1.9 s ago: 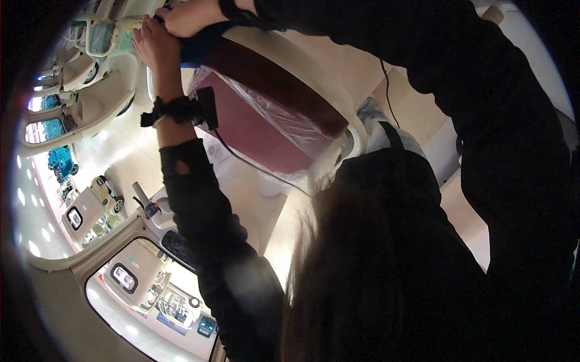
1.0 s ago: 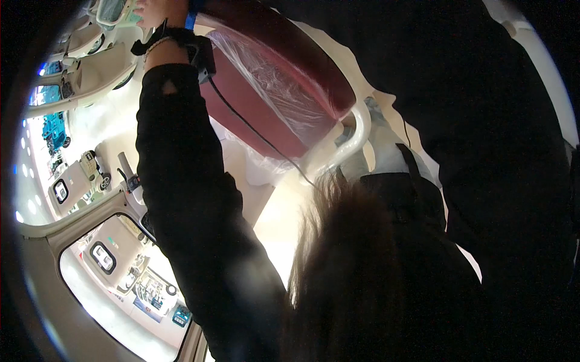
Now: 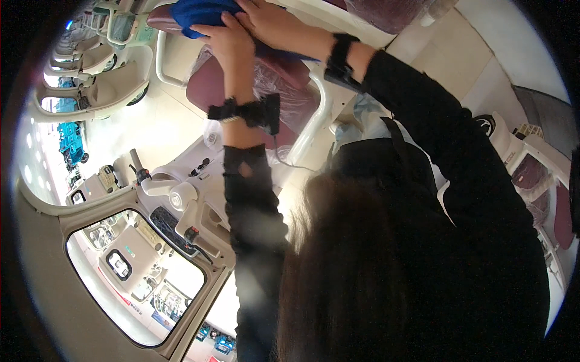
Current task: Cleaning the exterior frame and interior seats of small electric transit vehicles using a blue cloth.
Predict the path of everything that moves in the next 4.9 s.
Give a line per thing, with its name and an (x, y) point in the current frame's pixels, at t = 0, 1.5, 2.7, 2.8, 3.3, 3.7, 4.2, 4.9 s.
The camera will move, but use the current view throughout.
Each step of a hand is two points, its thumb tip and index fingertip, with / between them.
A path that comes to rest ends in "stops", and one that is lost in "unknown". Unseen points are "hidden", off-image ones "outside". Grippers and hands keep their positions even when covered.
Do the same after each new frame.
blue cloth: (207, 15) (302, 66) (319, 86) (315, 86) (316, 90) (318, 93) (315, 109) (314, 182)
left hand: (230, 16)/(191, 30) (309, 118)/(301, 107) (329, 115)/(311, 110) (329, 110)/(313, 105) (324, 111)/(311, 104) (313, 123)/(304, 113) (306, 132)/(299, 127) (320, 194)/(319, 189)
right hand: (240, 9)/(239, 0) (326, 97)/(334, 75) (314, 98)/(311, 90) (308, 96)/(308, 90) (307, 93)/(317, 89) (311, 95)/(316, 89) (303, 105)/(308, 104) (316, 183)/(308, 182)

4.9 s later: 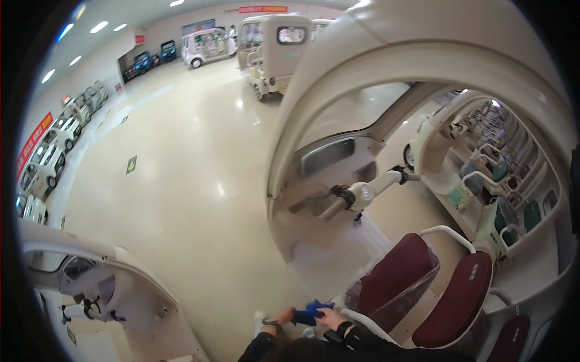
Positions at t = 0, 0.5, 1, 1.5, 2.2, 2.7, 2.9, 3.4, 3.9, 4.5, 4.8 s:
blue cloth: (310, 313) (244, 278) (216, 242) (212, 172) (270, 133) (315, 132) (328, 124) (354, 122) (384, 124) (417, 116) (435, 111)
left hand: (293, 313)/(295, 311) (229, 281)/(230, 279) (215, 263)/(214, 265) (207, 192)/(208, 189) (250, 131)/(250, 134) (296, 120)/(297, 124) (312, 112)/(314, 115) (344, 109)/(345, 112) (379, 109)/(382, 111) (403, 111)/(406, 112) (422, 111)/(426, 111)
right hand: (315, 319)/(314, 310) (252, 273)/(251, 271) (216, 231)/(214, 230) (214, 158)/(210, 161) (282, 135)/(281, 135) (326, 138)/(325, 140) (335, 130)/(333, 133) (360, 128)/(356, 134) (389, 137)/(385, 139) (424, 119)/(421, 122) (442, 109)/(444, 113)

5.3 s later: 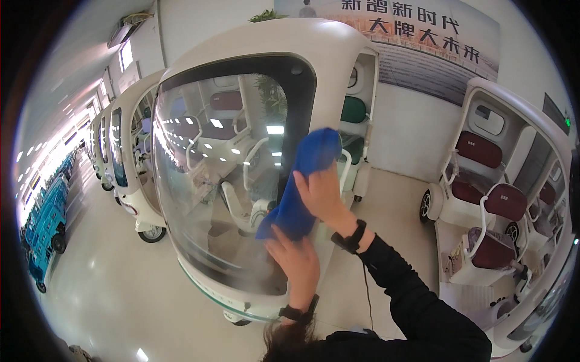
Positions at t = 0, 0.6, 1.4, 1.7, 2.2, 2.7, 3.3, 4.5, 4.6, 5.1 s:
blue cloth: (295, 190) (315, 93) (289, 186) (311, 127) (325, 133) (327, 131) (314, 155) (277, 264) (276, 275) (306, 192)
left hand: (306, 239)/(275, 226) (336, 135)/(304, 121) (309, 244)/(282, 232) (321, 190)/(290, 175) (330, 197)/(305, 176) (326, 198)/(307, 173) (319, 219)/(302, 197) (290, 287)/(277, 276) (289, 299)/(278, 293) (299, 234)/(294, 235)
right hand: (298, 173)/(305, 153) (305, 47)/(308, 43) (307, 192)/(298, 173) (312, 97)/(315, 82) (330, 101)/(331, 88) (333, 93)/(329, 86) (317, 134)/(317, 128) (294, 266)/(282, 260) (292, 277)/(279, 271) (317, 178)/(303, 165)

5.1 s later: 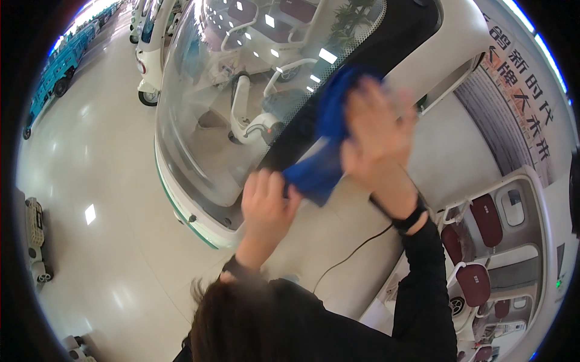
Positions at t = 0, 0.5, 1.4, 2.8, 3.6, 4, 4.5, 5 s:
blue cloth: (330, 145) (376, 100) (230, 229) (213, 234) (187, 210) (178, 193) (154, 133) (151, 107)
left hand: (288, 186)/(281, 186) (332, 144)/(323, 142) (233, 258)/(228, 257) (179, 258)/(183, 256) (153, 199)/(157, 198) (143, 177)/(148, 177) (130, 123)/(133, 124) (124, 110)/(127, 111)
right hand: (355, 138)/(350, 110) (404, 58)/(407, 32) (234, 241)/(227, 226) (227, 230)/(236, 220) (203, 213)/(214, 224) (193, 201)/(204, 213) (161, 137)/(168, 145) (161, 112)/(169, 116)

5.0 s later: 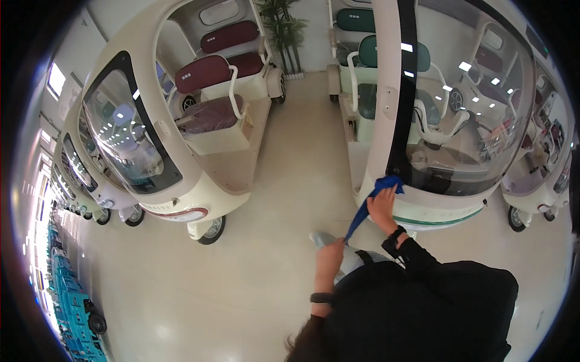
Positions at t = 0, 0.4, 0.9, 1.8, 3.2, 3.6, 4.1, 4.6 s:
blue cloth: (367, 205) (355, 157) (372, 100) outside (338, 38) (340, 66) (368, 39) (371, 41)
left hand: (344, 245)/(343, 242) (321, 208)/(321, 202) (329, 136)/(332, 131) (331, 24)/(335, 22) (315, 45)/(313, 48) (329, 61)/(328, 64) (353, 37)/(358, 39) (363, 38)/(368, 37)
right hand: (371, 198)/(384, 190) (360, 150)/(374, 142) (382, 92)/(396, 83) outside (347, 31)/(351, 34) (358, 65)/(354, 72) (380, 38)/(383, 41) (377, 44)/(385, 42)

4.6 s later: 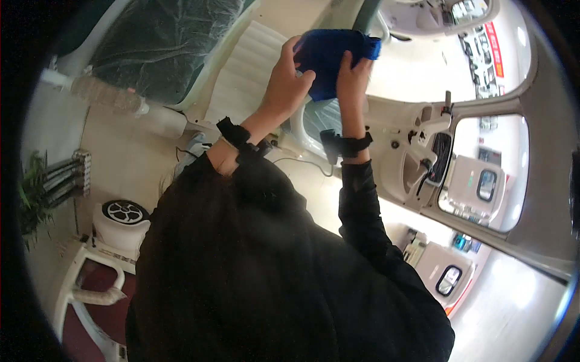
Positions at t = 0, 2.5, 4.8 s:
left hand: (313, 67)/(301, 36) (360, 29)/(357, 8) unknown
right hand: (342, 53)/(364, 45) (347, 31)/(352, 27) unknown

